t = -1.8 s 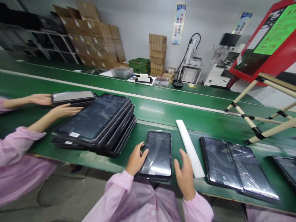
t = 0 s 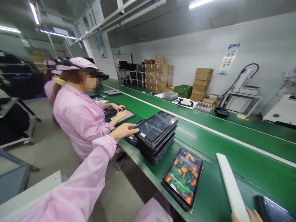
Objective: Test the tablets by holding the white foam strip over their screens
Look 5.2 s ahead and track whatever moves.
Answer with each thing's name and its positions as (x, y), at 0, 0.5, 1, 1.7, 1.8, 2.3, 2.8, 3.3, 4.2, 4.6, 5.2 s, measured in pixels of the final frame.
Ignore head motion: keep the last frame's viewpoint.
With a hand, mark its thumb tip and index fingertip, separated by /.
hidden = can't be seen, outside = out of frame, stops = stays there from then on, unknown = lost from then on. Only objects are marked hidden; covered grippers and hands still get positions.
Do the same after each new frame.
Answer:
white foam strip: hidden hidden (230, 187) (250, 212) (246, 210) (244, 184) (239, 179) (243, 182) (175, 188) (179, 186) (207, 170)
black tablet in plastic film: (157, 127) (158, 124) (159, 126) (218, 204) stops
left hand: (140, 131)/(139, 128) (140, 124)/(136, 129) (145, 123)/(142, 124) (200, 221)/(199, 203) (190, 206)/(192, 196) (181, 168)/(184, 164) outside/(206, 206) outside/(209, 205) (172, 187)/(168, 184) (189, 210)/(184, 204) (177, 152)/(172, 144)

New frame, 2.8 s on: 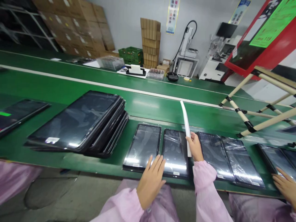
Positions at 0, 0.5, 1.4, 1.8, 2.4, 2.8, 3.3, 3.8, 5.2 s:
white foam strip: (186, 128) (189, 129) (133, 171) (138, 165) (161, 137) (161, 139) (160, 143) (162, 144) (159, 144)
left hand: (163, 175)/(166, 161) (165, 176)/(168, 160) (129, 172)/(129, 167) (149, 179)/(147, 174) (127, 134)/(121, 127) (126, 138)/(124, 133) (127, 140)/(127, 138) stops
right hand: (186, 136)/(189, 132) (187, 141)/(191, 136) (181, 157)/(179, 150) (179, 197)/(180, 181) (202, 148)/(204, 145) (195, 145)/(197, 142) (196, 149)/(192, 147) (195, 148)/(193, 148) (190, 161)/(191, 157)

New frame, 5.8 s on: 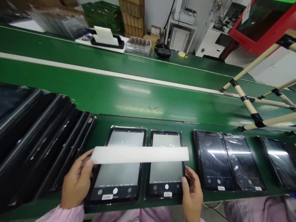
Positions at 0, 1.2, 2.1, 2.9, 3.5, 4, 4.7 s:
white foam strip: (140, 154) (143, 159) (143, 159) (143, 159) (143, 159) (139, 168) (79, 171)
left hand: (93, 158)/(95, 150) (113, 216)/(117, 200) (77, 180)/(79, 167) (87, 174)/(89, 160) (89, 174)/(91, 159) (67, 178)/(81, 170) outside
right hand: (185, 178)/(188, 168) (180, 182)/(186, 166) (181, 184)/(185, 169) (185, 183)/(186, 168) (185, 183)/(185, 168) (183, 180)/(185, 164) (184, 176)/(185, 161)

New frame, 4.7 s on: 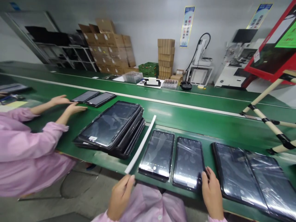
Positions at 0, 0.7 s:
left hand: (134, 175)/(134, 182) (147, 149)/(148, 146)
right hand: (203, 172)/(205, 167) (203, 162)/(198, 158)

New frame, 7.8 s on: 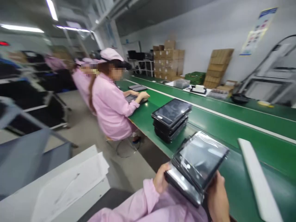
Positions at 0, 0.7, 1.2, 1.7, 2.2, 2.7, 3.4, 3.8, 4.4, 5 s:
white foam strip: (258, 180) (258, 180) (258, 180) (258, 180) (258, 180) (258, 180) (258, 180) (258, 180) (257, 173) (216, 161)
black tablet in plastic film: (185, 182) (191, 163) (190, 154) stops
black tablet in plastic film: (201, 158) (204, 147) (203, 149) (208, 156) (207, 155) (240, 181) (231, 178) stops
left hand: (171, 167)/(175, 166) (184, 141)/(187, 140) (184, 148)/(188, 144) (190, 158)/(193, 150) (191, 150)/(191, 146) (223, 180)/(215, 167) (218, 189)/(209, 173) (212, 179)/(207, 168) (179, 146)/(178, 139) (180, 141)/(181, 140)
right hand: (216, 175)/(209, 166) (225, 151)/(212, 149) (226, 153)/(215, 148) (235, 163)/(221, 155) (230, 161)/(219, 156) (288, 201)/(258, 183) (267, 190)/(248, 180) (266, 194)/(250, 182) (264, 200)/(278, 200) (259, 195)/(251, 177)

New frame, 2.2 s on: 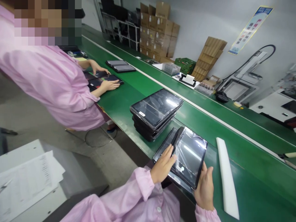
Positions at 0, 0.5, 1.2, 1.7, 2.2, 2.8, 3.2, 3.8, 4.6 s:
white foam strip: (227, 176) (227, 176) (227, 176) (227, 176) (225, 169) (196, 162) (196, 162) (197, 163) (197, 165)
black tablet in plastic film: (189, 156) (214, 181) (205, 177) stops
left hand: (175, 154)/(174, 146) (203, 187)/(194, 168) (196, 192)/(187, 173) (192, 183)/(187, 168) (162, 148)/(161, 138) (164, 141)/(164, 137) (167, 141)/(166, 137) (167, 140)/(166, 139) (163, 140)/(163, 138)
right hand: (210, 165)/(199, 156) (249, 201)/(226, 180) (233, 188)/(217, 176) (232, 192)/(219, 178) (227, 193)/(235, 190) (226, 192)/(223, 177) (220, 185)/(220, 171) (221, 188)/(231, 180) (231, 196)/(238, 191)

